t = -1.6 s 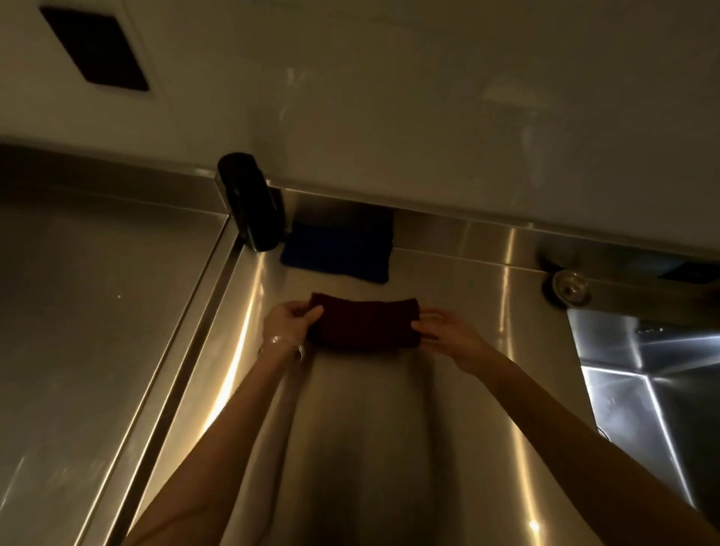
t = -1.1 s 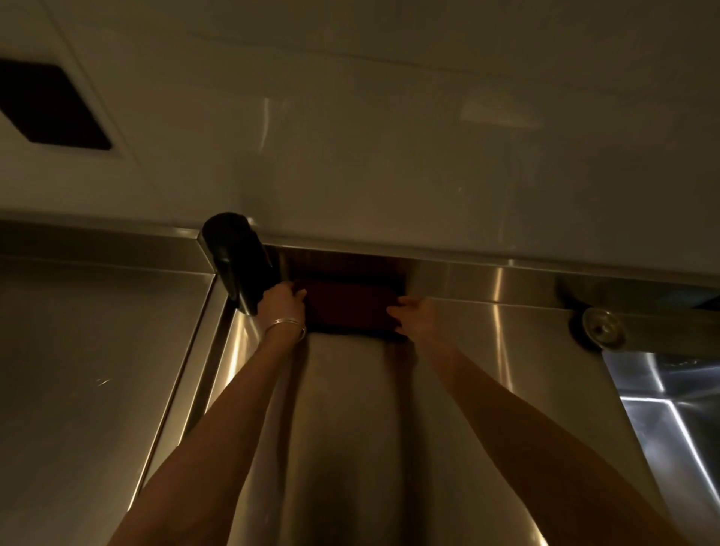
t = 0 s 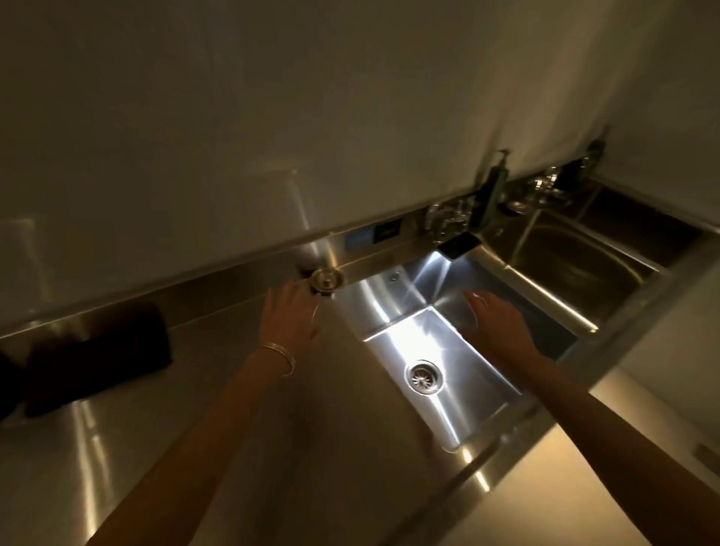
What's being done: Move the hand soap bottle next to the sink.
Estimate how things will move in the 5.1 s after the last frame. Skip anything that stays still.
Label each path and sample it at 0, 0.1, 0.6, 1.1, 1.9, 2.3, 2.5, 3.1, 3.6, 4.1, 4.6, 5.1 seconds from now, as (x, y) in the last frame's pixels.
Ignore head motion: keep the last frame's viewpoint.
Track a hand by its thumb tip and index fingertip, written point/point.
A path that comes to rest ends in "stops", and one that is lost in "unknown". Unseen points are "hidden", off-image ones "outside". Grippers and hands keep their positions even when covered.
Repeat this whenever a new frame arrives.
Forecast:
green pump soap bottle: (489, 195) (489, 195) (489, 195) (489, 195) (489, 195) (489, 195) (488, 191) (530, 199) (543, 240) (518, 312) (426, 387) (282, 430)
left hand: (316, 338)/(315, 299) (358, 355)/(358, 316) (550, 336)/(548, 299) (556, 278)/(551, 256) (521, 234)/(512, 219) (503, 238)/(496, 224) (497, 241)/(491, 227) (539, 238)/(511, 227) (566, 285)/(531, 272) (545, 364)/(511, 346) (463, 439)/(421, 423) (329, 497)/(278, 471)
right hand: (458, 333)/(467, 298) (516, 349)/(526, 309) (694, 371)/(697, 327) (668, 288)/(670, 253) (554, 190)/(550, 174) (498, 183)/(490, 165) (494, 184)/(486, 172) (544, 176)/(543, 167) (570, 217)/(554, 205) (562, 299)/(537, 271) (467, 382)/(438, 345) (295, 432)/(279, 372)

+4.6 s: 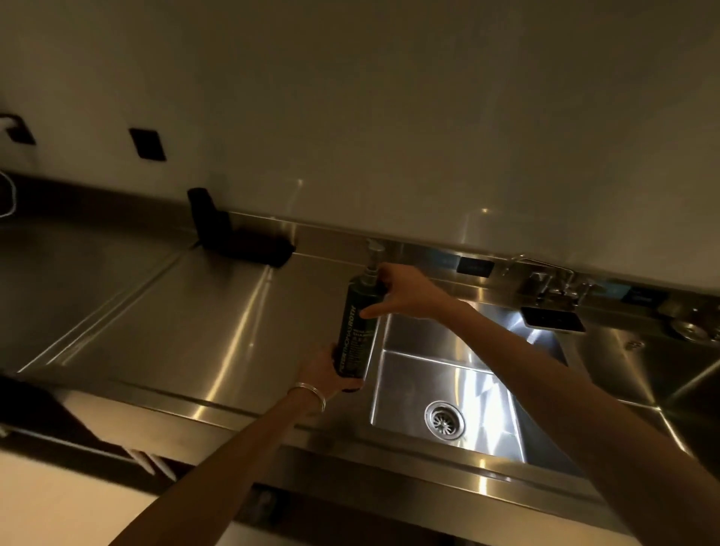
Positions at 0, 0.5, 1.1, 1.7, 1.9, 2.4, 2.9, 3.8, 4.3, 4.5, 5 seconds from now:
green pump soap bottle: (359, 324) (273, 287) (284, 245) (288, 226) (292, 229) (295, 231) (296, 229) hidden hidden hidden hidden
left hand: (364, 386)/(349, 357) (267, 340)/(259, 311) (280, 275)/(275, 262) (283, 240)/(281, 228) (287, 241)/(285, 231) (289, 241)/(288, 232) (284, 246)/(282, 235) (484, 332)/(510, 298) (708, 472)/outside outside outside
right hand: (364, 313)/(368, 285) (263, 271)/(282, 247) (271, 230)/(290, 212) (276, 217)/(293, 204) (280, 219)/(296, 206) (284, 222)/(300, 208) (301, 223)/(325, 204) (533, 364)/(582, 325) outside outside outside

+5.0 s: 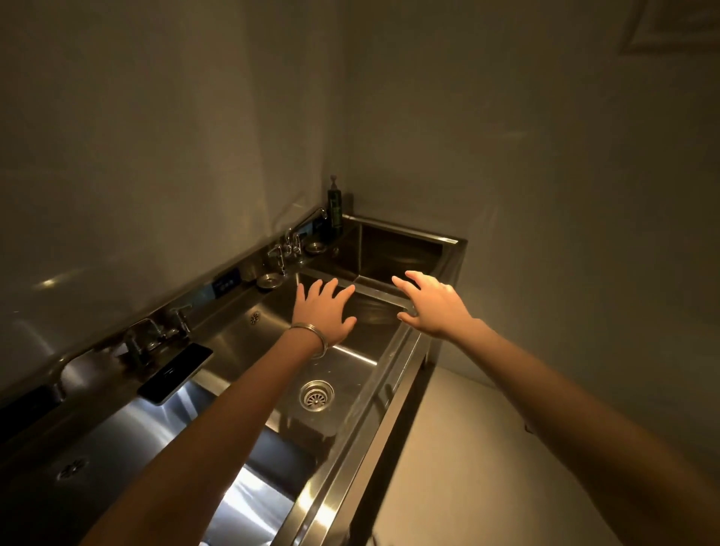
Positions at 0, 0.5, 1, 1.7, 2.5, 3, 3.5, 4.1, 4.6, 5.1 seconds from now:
green pump soap bottle: (334, 207) (334, 207) (334, 207) (334, 207) (334, 207) (337, 208) (354, 215) (370, 235) (384, 256) (383, 312)
left hand: (354, 314)/(352, 280) (386, 283)/(377, 254) (401, 299)/(388, 278) (373, 255)/(362, 240) (354, 236)/(340, 224) (349, 240)/(334, 230) (367, 235)/(347, 227) (387, 259)/(367, 258) (402, 279)/(379, 280) (406, 327)/(385, 338)
right hand: (396, 311)/(394, 272) (432, 275)/(422, 245) (423, 286)/(414, 266) (390, 246)/(379, 231) (346, 200)/(338, 189) (337, 204)/(329, 195) (363, 202)/(350, 194) (375, 223)/(367, 216) (394, 240)/(386, 232) (400, 294)/(372, 286)

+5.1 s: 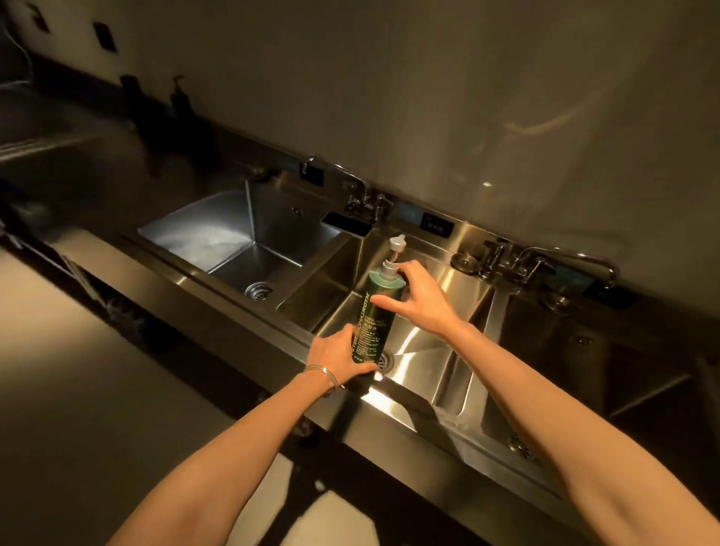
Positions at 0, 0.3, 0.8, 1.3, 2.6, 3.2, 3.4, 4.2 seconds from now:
green pump soap bottle: (377, 313) (293, 288) (171, 253) (154, 206) (129, 143) (167, 126) (175, 125) (204, 129)
left hand: (378, 361)/(358, 334) (295, 340)/(278, 315) (165, 301)/(159, 281) (156, 243)/(147, 228) (117, 165)/(122, 156) (153, 142)/(155, 137) (159, 138)/(164, 133) (186, 139)/(192, 137)
right hand: (371, 297)/(386, 272) (275, 274)/(296, 247) (132, 240)/(155, 212) (127, 187)/(146, 164) (99, 116)/(122, 107) (145, 105)/(165, 98) (154, 105)/(172, 98) (187, 112)/(204, 107)

